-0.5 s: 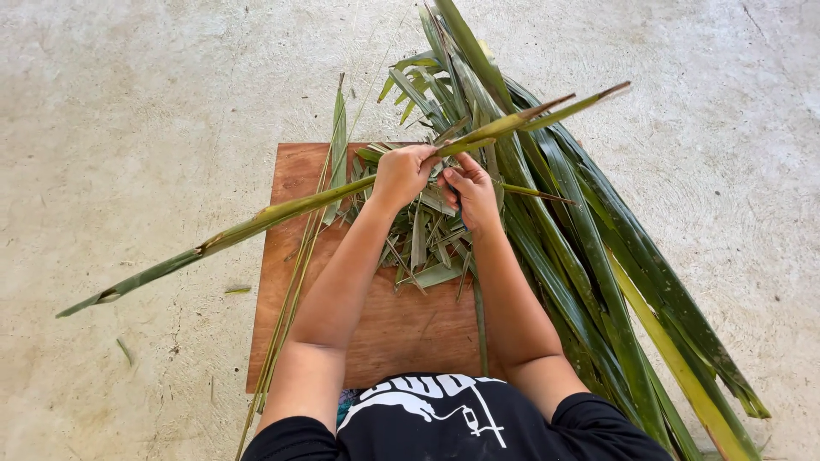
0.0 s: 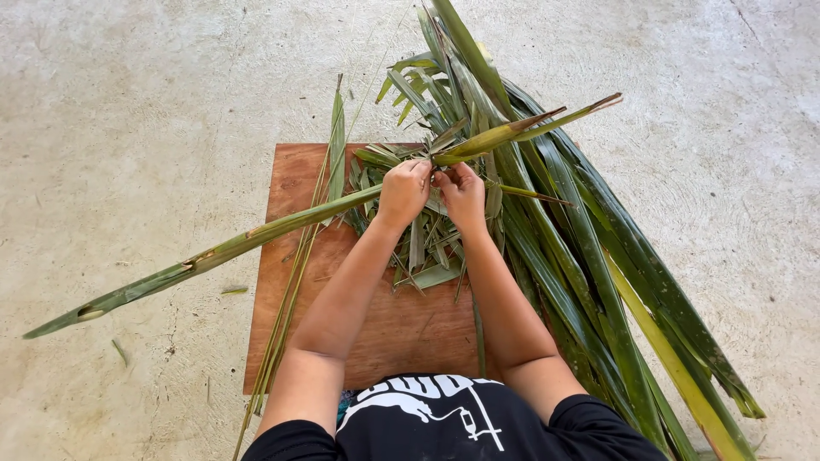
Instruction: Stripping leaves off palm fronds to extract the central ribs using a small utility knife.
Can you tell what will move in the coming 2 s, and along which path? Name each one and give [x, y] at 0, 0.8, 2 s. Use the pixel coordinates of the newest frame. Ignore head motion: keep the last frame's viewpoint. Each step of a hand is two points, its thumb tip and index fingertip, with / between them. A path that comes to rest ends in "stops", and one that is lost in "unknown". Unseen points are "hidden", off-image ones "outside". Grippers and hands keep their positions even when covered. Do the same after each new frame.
left hand: [428, 173]/[430, 163] [425, 174]/[426, 167] [416, 151]/[417, 146]
right hand: [436, 173]/[435, 163] [439, 175]/[439, 162] [455, 167]/[455, 145]

